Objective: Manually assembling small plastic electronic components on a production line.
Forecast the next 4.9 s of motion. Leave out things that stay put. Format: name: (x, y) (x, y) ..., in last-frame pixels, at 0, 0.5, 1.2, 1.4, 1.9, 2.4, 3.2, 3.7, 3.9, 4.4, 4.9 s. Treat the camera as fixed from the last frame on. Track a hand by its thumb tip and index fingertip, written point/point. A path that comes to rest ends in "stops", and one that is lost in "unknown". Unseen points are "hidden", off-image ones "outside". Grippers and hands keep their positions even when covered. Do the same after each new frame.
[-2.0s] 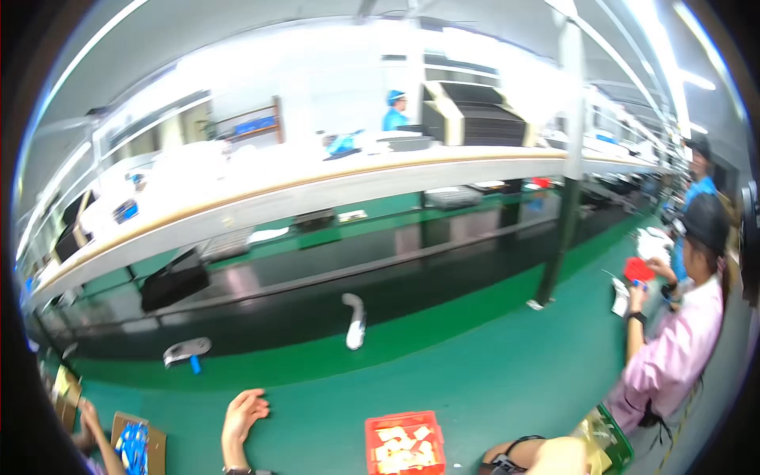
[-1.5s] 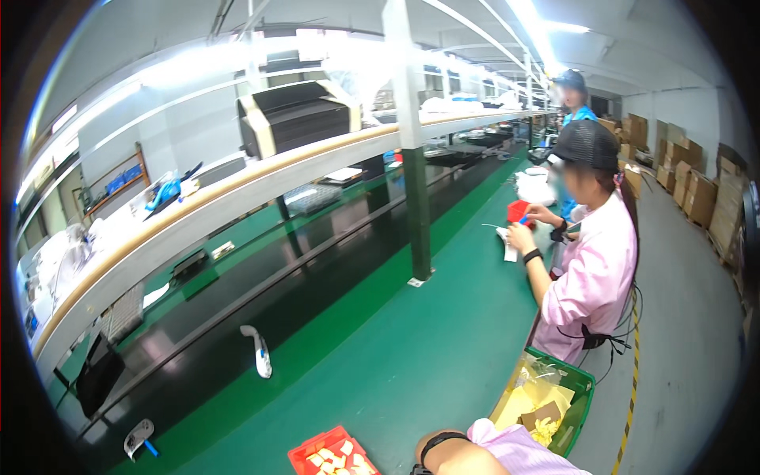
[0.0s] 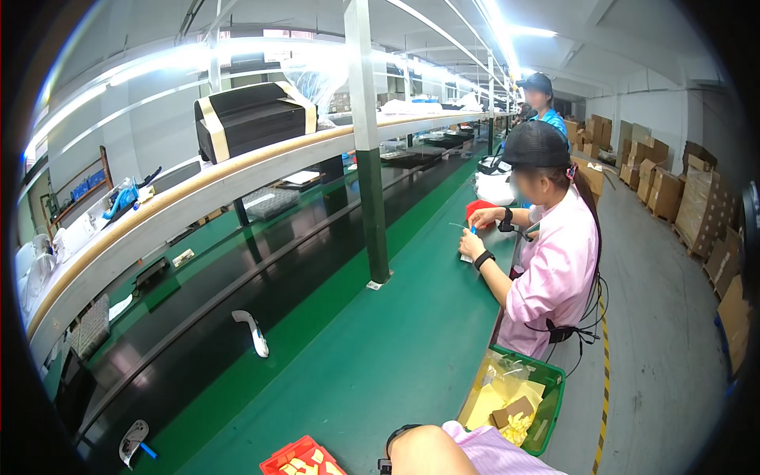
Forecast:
white curved housing with circuit board and wired blue battery: (134, 442) (134, 442) (134, 442) (134, 442) (134, 442) (134, 442) (194, 388) (134, 430) (116, 423) outside (185, 414)
right hand: outside outside outside outside outside outside outside (228, 375)/(224, 358) (206, 397)/(205, 374) (240, 469)/(196, 413) (202, 434)/(196, 406)

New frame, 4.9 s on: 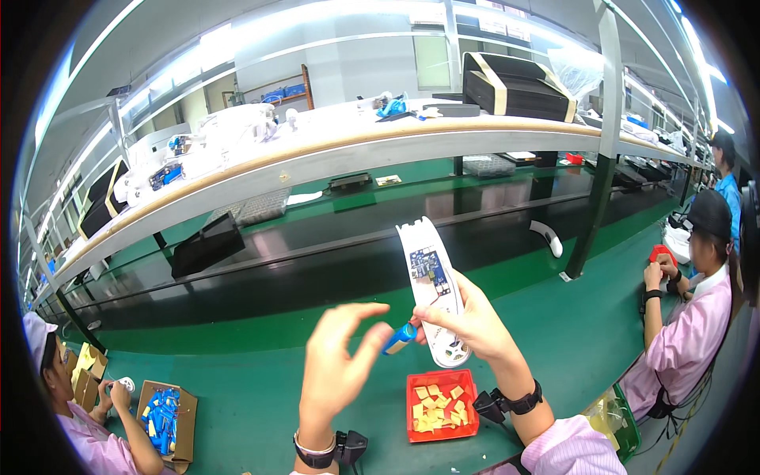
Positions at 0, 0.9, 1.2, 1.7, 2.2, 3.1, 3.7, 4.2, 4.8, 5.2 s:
white curved housing with circuit board and wired blue battery: (432, 289) (476, 363) (479, 367) (478, 368) (506, 364) (717, 269) (491, 324) (477, 337) (493, 329) (490, 331)
left hand: (383, 330)/(376, 307) (421, 407)/(418, 395) (418, 407)/(415, 402) (424, 406)/(413, 394) (440, 399)/(422, 378) (383, 356)/(385, 344) (417, 385)/(432, 384) (436, 383)/(422, 358) (438, 378)/(422, 371) (459, 390)/(446, 388)
right hand: (419, 314)/(419, 291) (441, 402)/(454, 367) (438, 410)/(453, 372) (447, 412)/(459, 373) (455, 403)/(470, 372) (418, 353)/(422, 326) (476, 328)/(477, 309) (462, 349)/(458, 328) (472, 348)/(472, 327) (477, 350)/(473, 333)

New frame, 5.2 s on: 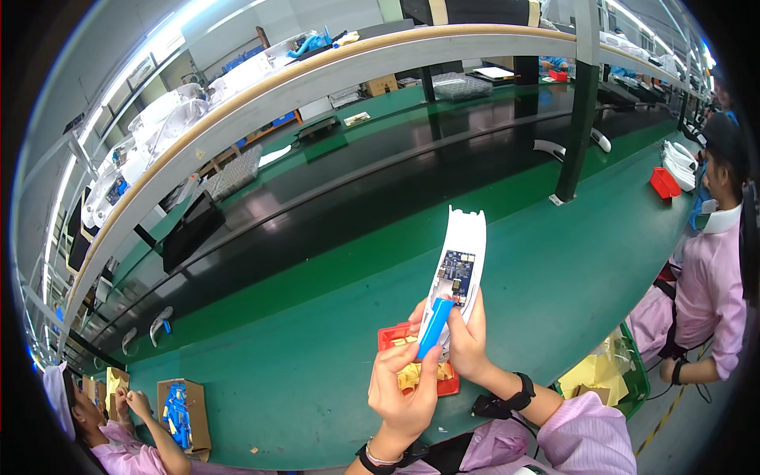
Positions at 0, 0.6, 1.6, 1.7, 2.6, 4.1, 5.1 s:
white curved housing with circuit board and wired blue battery: (455, 283) (447, 289) (427, 301) (429, 300) (437, 304) (429, 298) (424, 300)
left hand: (429, 352)/(411, 352) (431, 331)/(412, 334) (421, 337)/(412, 320) (420, 339)/(413, 325) (433, 346)/(426, 343) (424, 338)/(397, 333) (424, 338)/(403, 327)
right hand: (447, 302)/(442, 283) (442, 305)/(436, 284) (417, 317)/(408, 297) (417, 318)/(411, 300) (474, 275)/(418, 279) (453, 300)/(408, 296) (441, 307)/(409, 295)

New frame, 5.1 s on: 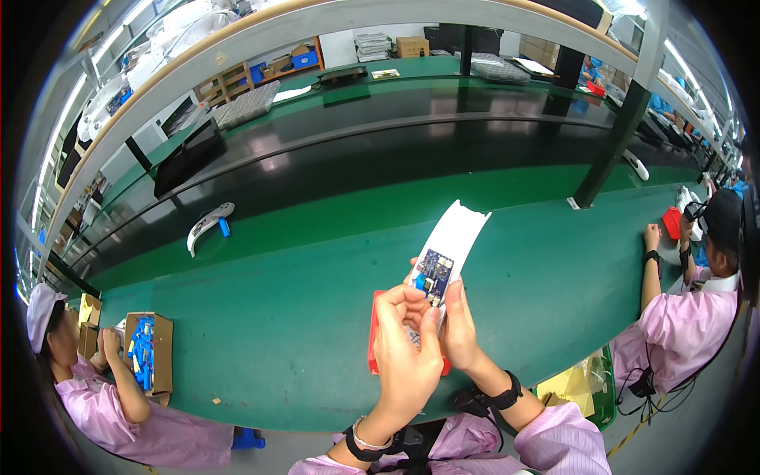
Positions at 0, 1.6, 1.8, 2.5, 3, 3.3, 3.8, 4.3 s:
white curved housing with circuit board and wired blue battery: (439, 268) (437, 291) (438, 291) (419, 290) (440, 287) (429, 284) (452, 279) (483, 215)
left hand: (433, 310)/(414, 293) (406, 310)/(411, 296) (412, 308)/(419, 295) (422, 337)/(422, 320) (410, 345)/(408, 335) (409, 335)/(404, 322) outside outside
right hand: (456, 280)/(421, 259) (425, 284)/(396, 284) (427, 293)/(400, 275) (428, 301)/(406, 257) (411, 285)/(394, 273) (410, 279)/(393, 266) (449, 255)/(419, 263) (477, 219)/(478, 207)

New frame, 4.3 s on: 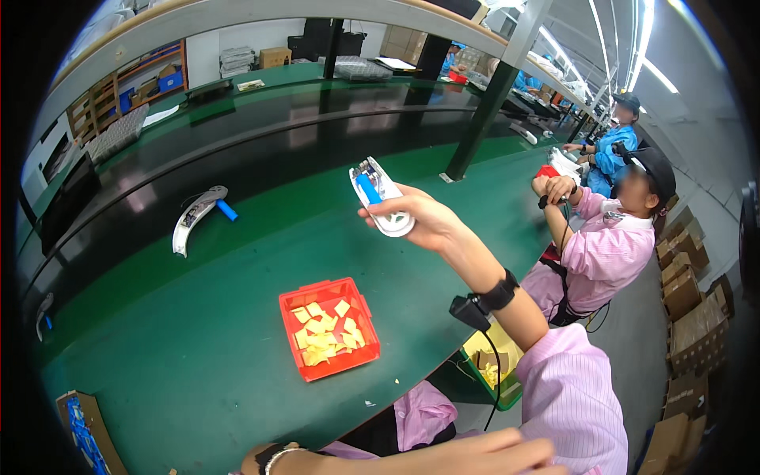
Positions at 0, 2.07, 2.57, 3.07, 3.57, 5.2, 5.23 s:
white curved housing with circuit board and wired blue battery: (380, 197) (422, 147) stops
white curved housing with circuit board and wired blue battery: (196, 215) (265, 195) (351, 165) (353, 283) (361, 289) (436, 257) (431, 257)
right hand: (372, 204)/(369, 194) (291, 197)/(289, 186) (367, 155)/(359, 155) (373, 264)/(356, 255) (343, 328)/(347, 281) (404, 270)/(420, 235) (406, 267)/(421, 234)

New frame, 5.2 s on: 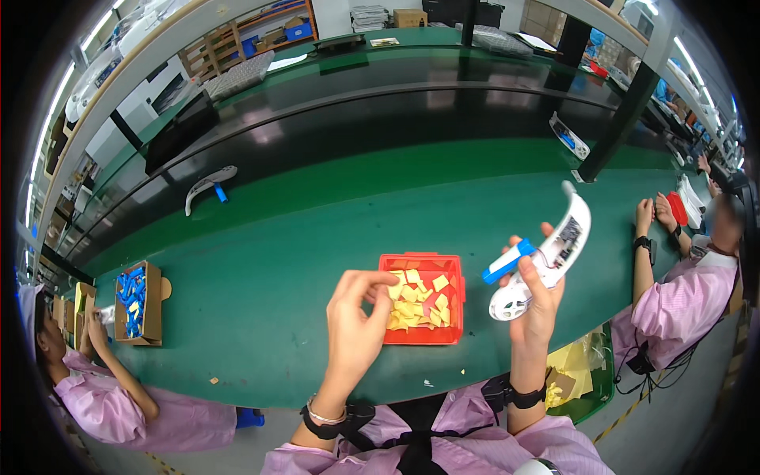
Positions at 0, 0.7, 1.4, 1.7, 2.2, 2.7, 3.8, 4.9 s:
white curved housing with circuit board and wired blue battery: (549, 259) (470, 263) (469, 272) (463, 267) (437, 280) (426, 287) (374, 290) (418, 285)
left hand: (385, 288)/(391, 276) (410, 323)/(399, 315) (420, 324)/(409, 317) (430, 334)/(414, 330) (413, 324)/(401, 328) (413, 322)/(400, 325) (360, 288)/(373, 276) (388, 320)/(362, 294)
right hand: (520, 260)/(544, 229) (469, 273)/(464, 241) (448, 292)/(456, 269) (452, 289)/(452, 273) (435, 312)/(436, 268) (422, 301)/(419, 275) (401, 349)/(386, 287) (431, 296)/(400, 275)

